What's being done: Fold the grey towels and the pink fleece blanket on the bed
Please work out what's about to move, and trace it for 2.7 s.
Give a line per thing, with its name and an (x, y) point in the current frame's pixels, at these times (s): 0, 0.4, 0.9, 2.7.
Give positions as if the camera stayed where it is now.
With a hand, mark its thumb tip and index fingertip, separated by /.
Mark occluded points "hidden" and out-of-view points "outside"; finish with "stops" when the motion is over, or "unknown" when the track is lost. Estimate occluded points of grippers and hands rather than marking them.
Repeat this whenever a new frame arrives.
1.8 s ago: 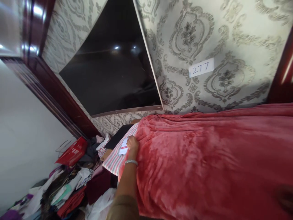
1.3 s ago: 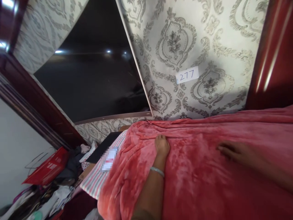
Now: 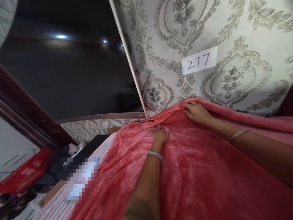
pink fleece blanket: (220, 171) (223, 174) (231, 171) (258, 168)
left hand: (169, 131)/(165, 127) (165, 127)/(163, 127) (184, 129)/(184, 128) (211, 141)/(213, 133)
right hand: (186, 111)/(180, 107) (188, 126)/(183, 124) unknown

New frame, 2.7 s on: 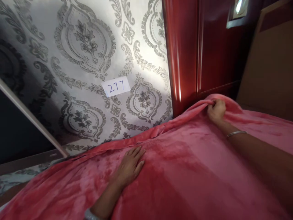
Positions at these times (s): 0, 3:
pink fleece blanket: (174, 171) outside

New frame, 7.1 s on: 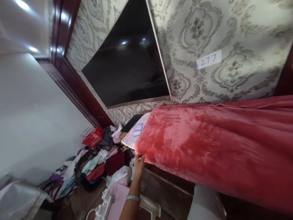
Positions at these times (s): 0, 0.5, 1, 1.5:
pink fleece blanket: (229, 147) (223, 148) (257, 152) (274, 157)
left hand: (145, 153)/(144, 155) (133, 152)/(134, 155) (162, 136)/(163, 132) (209, 138)/(206, 128)

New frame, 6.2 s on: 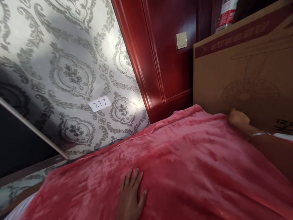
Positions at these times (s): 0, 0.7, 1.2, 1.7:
pink fleece blanket: (160, 168) (163, 190) (152, 184) (152, 183)
left hand: (140, 188)/(142, 172) (142, 190)/(146, 182) outside outside

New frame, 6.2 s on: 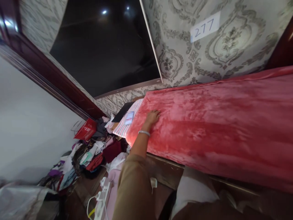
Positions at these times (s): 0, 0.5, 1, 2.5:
pink fleece blanket: (224, 125) (224, 125) (233, 128) (219, 125)
left hand: (159, 115)/(160, 112) (161, 114)/(163, 112) (161, 112)/(163, 112) (156, 106)/(159, 104)

